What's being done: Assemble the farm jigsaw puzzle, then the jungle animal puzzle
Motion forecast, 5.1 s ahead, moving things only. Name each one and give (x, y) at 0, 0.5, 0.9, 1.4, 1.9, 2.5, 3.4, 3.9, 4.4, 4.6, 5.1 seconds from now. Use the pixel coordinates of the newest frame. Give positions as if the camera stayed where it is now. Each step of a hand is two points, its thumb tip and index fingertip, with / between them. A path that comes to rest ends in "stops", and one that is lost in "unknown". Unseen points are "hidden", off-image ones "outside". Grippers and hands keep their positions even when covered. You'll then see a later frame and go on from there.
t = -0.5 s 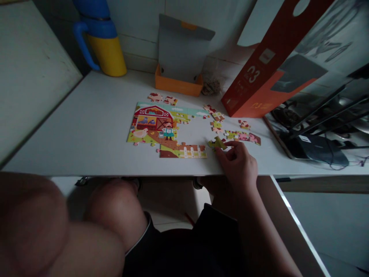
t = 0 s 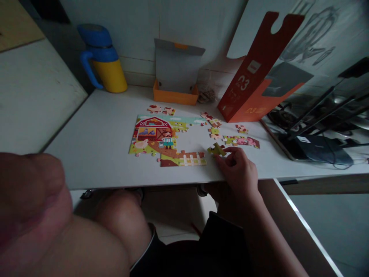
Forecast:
green grass puzzle piece: (217, 150) (218, 153) (215, 152) (211, 155) (211, 155) (211, 155) hidden hidden hidden hidden hidden
pink pig edge puzzle piece: (242, 141) (242, 141) (242, 141) (242, 141) (245, 139) (242, 139) (214, 149) (203, 154) (202, 158) (202, 159) (197, 156)
right hand: (217, 156)/(225, 153) (219, 157)/(226, 156) (219, 156)/(225, 153) (227, 153)/(226, 150) (241, 141)/(236, 134) (239, 143)/(238, 139) (220, 149)/(222, 150) (207, 156)/(210, 156) unknown

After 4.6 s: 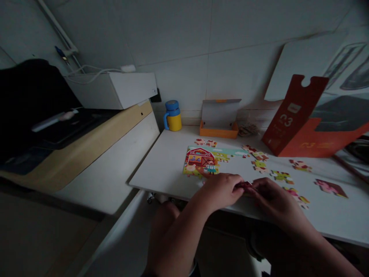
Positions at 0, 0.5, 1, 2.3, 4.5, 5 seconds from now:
pink pig edge puzzle piece: (244, 186) (238, 182) (240, 179) (198, 178) (200, 181) (200, 181)
pink and brown corner puzzle piece: (330, 188) (330, 188) (330, 188) (330, 188) hidden (276, 170)
left hand: (244, 190)/(244, 186) (235, 180)/(237, 183) (235, 177)/(235, 181) (200, 177)/(198, 172) unknown

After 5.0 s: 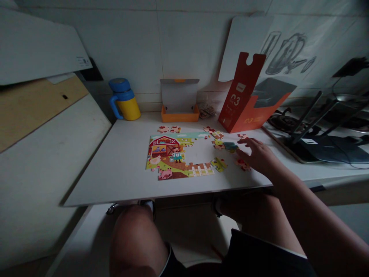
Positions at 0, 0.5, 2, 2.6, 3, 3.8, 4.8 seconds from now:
pink and brown corner puzzle piece: (230, 146) (230, 141) (155, 174) (155, 174) (156, 172) (155, 173) (160, 173)
right hand: (238, 150)/(238, 144) (232, 142)/(229, 143) (191, 180)/(188, 180) (190, 180)/(189, 180) (190, 179)/(189, 180) (189, 180)/(189, 182) (207, 172)/(207, 169)

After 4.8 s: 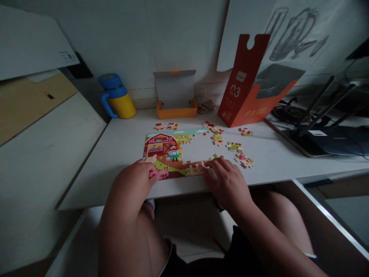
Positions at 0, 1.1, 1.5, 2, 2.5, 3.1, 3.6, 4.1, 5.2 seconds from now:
green grass puzzle piece: (216, 158) (202, 135) (192, 136) (192, 136) (194, 136) (194, 137) (192, 137) (191, 137) (195, 138)
left hand: (157, 173)/(155, 177) (164, 170)/(160, 174) (172, 168)/(167, 166) (174, 165)/(167, 167) (174, 165)/(166, 166) (174, 164)/(166, 167) (174, 164)/(166, 165) (174, 164)/(167, 167) (180, 170)/(173, 162)
right hand: (205, 170)/(206, 168) (201, 135)/(199, 134) (194, 136)/(191, 134) (197, 134)/(191, 131) (199, 135)/(196, 133) (199, 135)/(198, 135) (193, 140)/(190, 136) (194, 141)/(191, 137) (228, 129)/(231, 128)

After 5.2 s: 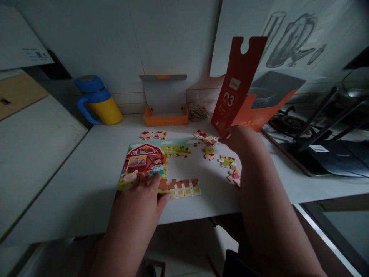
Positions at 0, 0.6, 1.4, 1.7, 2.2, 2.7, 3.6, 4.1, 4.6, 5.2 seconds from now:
green pasture puzzle piece with white spot: (227, 162) (222, 160) (222, 157) (219, 157) (195, 149) stops
white fence puzzle piece: (210, 141) (210, 141) (210, 141) (210, 141) (210, 141) (210, 141) (210, 141) (209, 139) (207, 139) (199, 140)
left hand: (163, 191)/(157, 180) (173, 193)/(167, 181) (168, 193)/(162, 181) stops
right hand: (221, 141)/(224, 140) (221, 167)/(225, 159) (224, 168)/(223, 156) (217, 161)/(217, 156) (197, 149)/(194, 148) (193, 147)/(193, 146) (217, 132)/(216, 132) (206, 142)/(213, 140) (206, 143)/(210, 139) (198, 143)/(196, 136)

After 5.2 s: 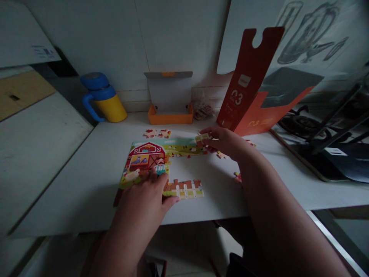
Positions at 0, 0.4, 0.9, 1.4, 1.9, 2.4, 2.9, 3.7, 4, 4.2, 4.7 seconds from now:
white fence puzzle piece: (204, 139) (196, 154) (205, 174) (211, 183) (212, 190) stops
pink, red and yellow puzzle piece: (238, 177) (238, 177) (238, 177) (238, 177) (238, 177) (238, 177) (238, 177) (192, 161) (170, 157) (175, 160) (174, 162)
right hand: (203, 142)/(200, 135) (196, 154)/(190, 145) (205, 174)/(203, 167) (213, 185)/(206, 179) (213, 189)/(209, 183) (211, 189)/(208, 179) (248, 172)/(256, 173) (197, 165)/(196, 159) (178, 156)/(180, 152) (180, 159)/(180, 155) (178, 160)/(179, 158)

